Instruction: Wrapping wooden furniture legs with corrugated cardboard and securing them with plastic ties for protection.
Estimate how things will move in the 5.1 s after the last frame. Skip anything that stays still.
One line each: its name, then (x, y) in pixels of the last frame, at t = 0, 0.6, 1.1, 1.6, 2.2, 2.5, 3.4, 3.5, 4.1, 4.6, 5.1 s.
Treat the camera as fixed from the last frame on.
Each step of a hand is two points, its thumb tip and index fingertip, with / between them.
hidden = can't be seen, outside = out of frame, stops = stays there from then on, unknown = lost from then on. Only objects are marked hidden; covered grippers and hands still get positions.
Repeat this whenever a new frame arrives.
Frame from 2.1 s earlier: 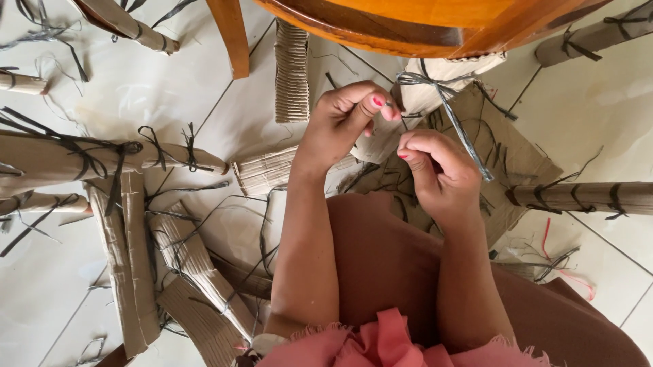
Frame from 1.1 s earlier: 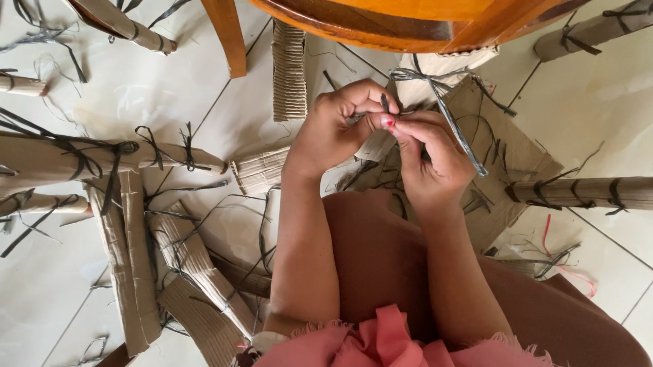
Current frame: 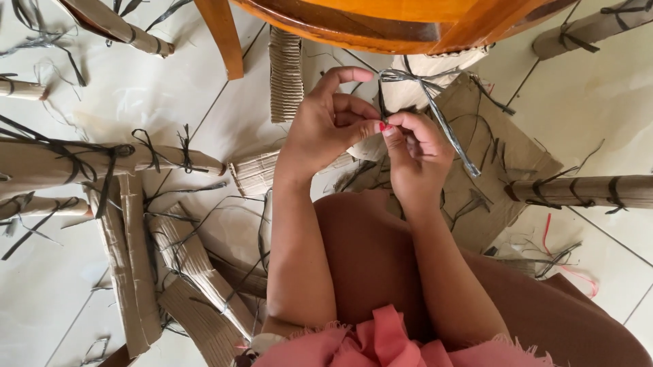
dark plastic tie: (385, 114) (386, 116) (402, 111) stops
thin dark plastic tie: hidden hidden hidden hidden (444, 155) (466, 159) (438, 179) (430, 176) (415, 127) (405, 121) (372, 117)
left hand: (380, 132)/(372, 80) (360, 113)/(347, 82) outside unknown
right hand: (389, 130)/(391, 121) (411, 123)/(414, 119) (493, 146)/(490, 138) (455, 167)/(451, 162) (444, 159)/(446, 159) (466, 156)/(464, 146) (430, 190)/(440, 150) (435, 185)/(430, 174) (487, 127)/(479, 125) (422, 100)/(414, 102) (416, 121)/(412, 120)

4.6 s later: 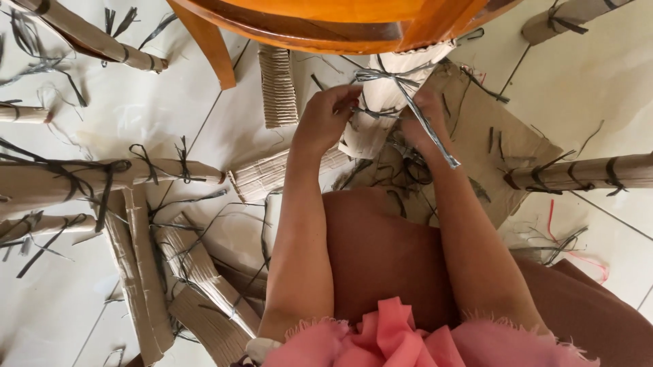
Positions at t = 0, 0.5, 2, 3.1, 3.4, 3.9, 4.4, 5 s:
thin dark plastic tie: (393, 124) (360, 122) (371, 158) (349, 138) (356, 141) (362, 144) (364, 144) (357, 142)
left hand: (347, 111)/(356, 82) (357, 128)/(353, 111) (362, 150)/(377, 153) (335, 117)/(353, 130) (345, 119)/(357, 126) (354, 150)/(363, 149) (356, 152)/(362, 152) (316, 129)/(320, 139)
right hand: (407, 103)/(400, 105) (404, 124)/(400, 123) (384, 155)/(380, 143) (379, 152)/(350, 151) (375, 153)/(358, 156) (368, 161)/(363, 162) (367, 163)/(360, 162) (377, 164)/(376, 148)

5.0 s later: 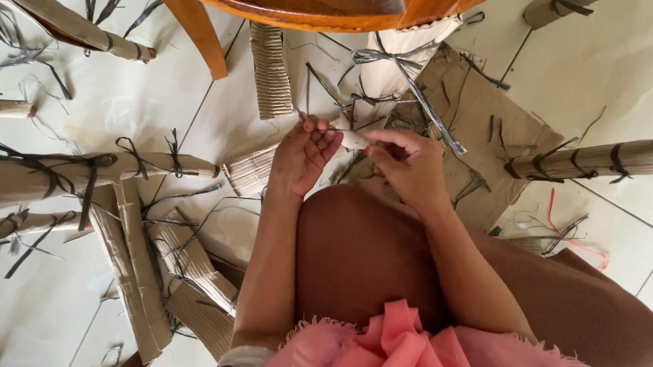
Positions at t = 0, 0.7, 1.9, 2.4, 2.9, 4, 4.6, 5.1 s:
thin dark plastic tie: (349, 131) (357, 125) (367, 122) (368, 125) (367, 126) (364, 124) (357, 118) (358, 117)
left hand: (307, 118)/(311, 129) (304, 106)/(314, 126) (311, 83)/(320, 103) (361, 115)/(349, 98) (358, 113)/(356, 114) stops
right hand: (371, 154)/(369, 137) (408, 113)/(399, 112) (395, 135)/(381, 134) (390, 135)/(378, 132) (383, 139)/(367, 135) (375, 126)/(372, 129) (360, 119)/(363, 126) (359, 119)/(361, 133)

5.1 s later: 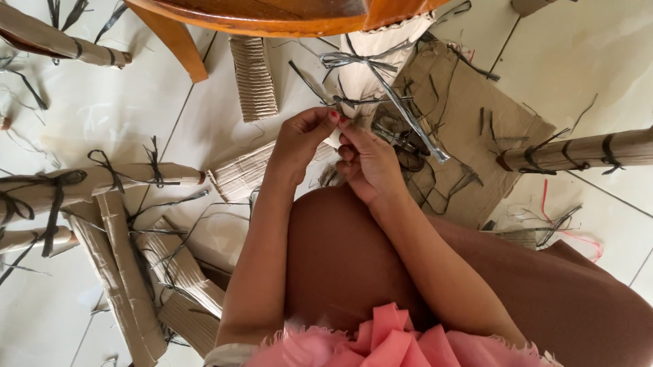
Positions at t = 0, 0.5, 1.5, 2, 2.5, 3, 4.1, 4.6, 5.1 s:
thin dark plastic tie: (342, 117) (342, 120) (342, 121) (341, 125) (341, 123) (340, 119) (344, 123) (355, 117) (349, 114)
left hand: (338, 114)/(340, 114) (341, 115)/(342, 114) (338, 117)/(341, 118) (335, 115)/(339, 119) (338, 116)/(338, 124) (338, 123)/(339, 130) (338, 127)/(338, 125) (321, 108)/(326, 110) (408, 163)/(411, 137)
right hand: (342, 120)/(346, 133) (346, 123)/(345, 135) (334, 140)/(345, 124) (338, 142)/(344, 128) (338, 136)/(346, 130) (346, 130)/(349, 124) (347, 133)/(351, 126) (392, 123)/(395, 123) (453, 138)/(451, 132)

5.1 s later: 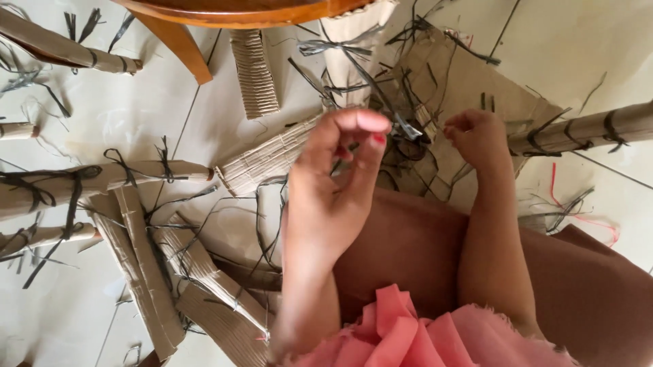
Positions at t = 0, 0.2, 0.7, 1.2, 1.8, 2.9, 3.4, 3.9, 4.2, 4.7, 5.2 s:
knotted dark plastic tie: hidden hidden (412, 124) (492, 75) (422, 57) (368, 121) (369, 122) (372, 120) (367, 90) (360, 103) hidden
left hand: (385, 151)/(385, 124) (518, 155)/(528, 127) (526, 297)/(513, 291) (375, 160)/(381, 151) (314, 77)/(324, 86) (335, 93)/(343, 57) (295, 124)/(302, 119) (305, 101)/(300, 67) (323, 105)/(327, 94) (303, 203)/(303, 190) (324, 292)/(317, 271)
right hand: (454, 130)/(452, 124) (444, 144)/(446, 140) (418, 122)/(425, 126) (502, 96)/(494, 89) (434, 68)/(425, 58) (389, 61)/(385, 70) (396, 105)/(383, 103) (402, 96)/(389, 89) (387, 88)/(380, 94) (461, 112)/(473, 89) (425, 194)/(422, 190)

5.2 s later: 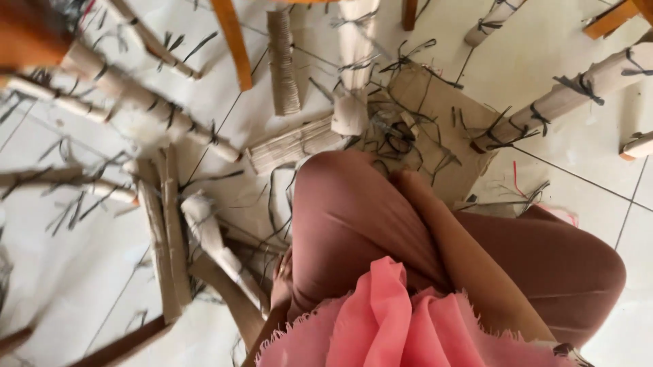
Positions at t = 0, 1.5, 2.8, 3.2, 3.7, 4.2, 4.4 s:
long dark plastic tie: hidden (276, 207) (374, 120) (346, 127) (352, 132) (344, 135) (349, 139)
left hand: (305, 272)/(300, 251) (265, 226)/(267, 221) (341, 130)/(344, 131) (337, 136)/(345, 133) (326, 130)/(331, 142) (334, 138)/(341, 144) (338, 147)/(341, 151)
right hand: (394, 185)/(392, 183) (338, 166)/(333, 159) (401, 136)/(400, 123) (354, 123)/(347, 108) (380, 136)/(377, 136) (350, 139)/(346, 135) (357, 132)/(352, 132)

